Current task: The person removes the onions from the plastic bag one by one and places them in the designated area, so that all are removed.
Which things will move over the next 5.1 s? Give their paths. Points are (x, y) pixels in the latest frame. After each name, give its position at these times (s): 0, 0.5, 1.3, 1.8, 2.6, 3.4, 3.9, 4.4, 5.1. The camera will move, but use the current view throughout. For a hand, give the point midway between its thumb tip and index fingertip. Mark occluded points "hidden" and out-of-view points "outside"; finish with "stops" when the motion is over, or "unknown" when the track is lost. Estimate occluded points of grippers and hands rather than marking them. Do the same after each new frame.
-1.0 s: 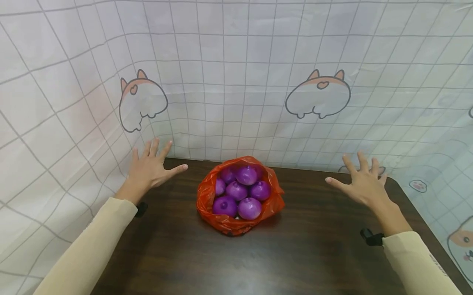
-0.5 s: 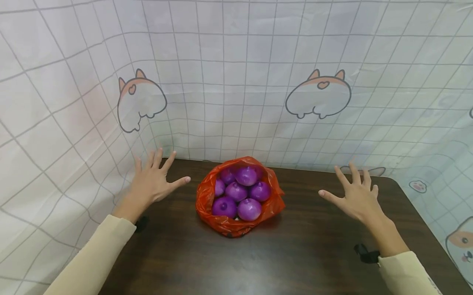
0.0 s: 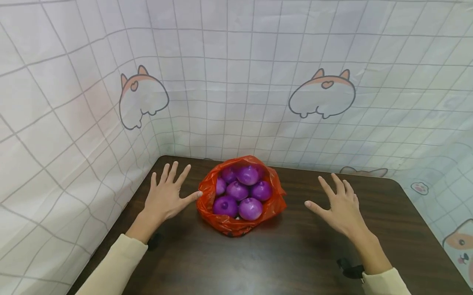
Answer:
purple onion: (248, 175) (248, 175) (248, 175) (248, 175) (247, 174) (245, 176) (253, 170) (282, 168) (303, 170)
right hand: (309, 187) (285, 187) (253, 177) (245, 172) (244, 169) (243, 171) (253, 168) (281, 166) (301, 168)

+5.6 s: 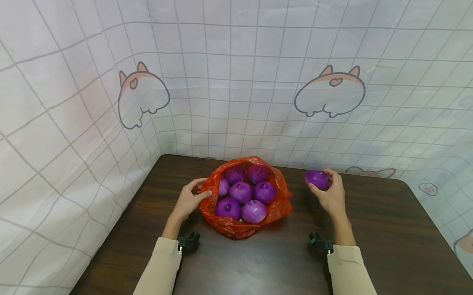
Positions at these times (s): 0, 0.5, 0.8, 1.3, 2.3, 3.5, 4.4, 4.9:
right hand: (313, 177) (310, 184) (309, 185) (305, 179) (305, 177) (258, 181) (246, 205) (247, 208)

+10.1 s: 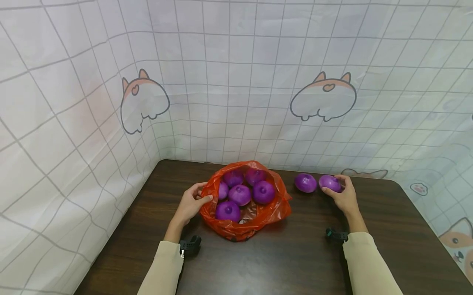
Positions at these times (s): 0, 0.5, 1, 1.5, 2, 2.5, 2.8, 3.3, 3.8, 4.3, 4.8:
right hand: (325, 181) (324, 181) (323, 182) (328, 177) (307, 166) (262, 178) (243, 187) (232, 200) (228, 208) (226, 211) (227, 212)

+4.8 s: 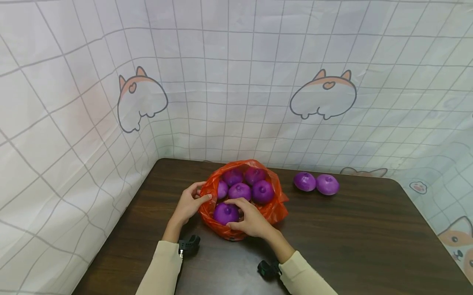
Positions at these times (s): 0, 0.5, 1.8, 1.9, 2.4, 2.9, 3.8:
purple onion: (226, 214) (229, 210) (260, 181) (262, 180) (279, 174) (297, 171) (323, 173)
right hand: (226, 211) (229, 207) (261, 179) (263, 178) (278, 173) (296, 169) (322, 171)

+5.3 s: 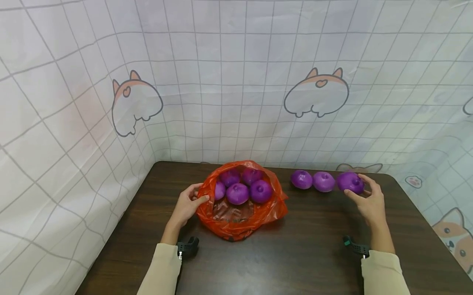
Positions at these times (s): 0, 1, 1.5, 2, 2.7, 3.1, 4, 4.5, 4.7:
right hand: (348, 181) (345, 182) (343, 181) (343, 181) (344, 181) (352, 177) (284, 173) (247, 183) (244, 184)

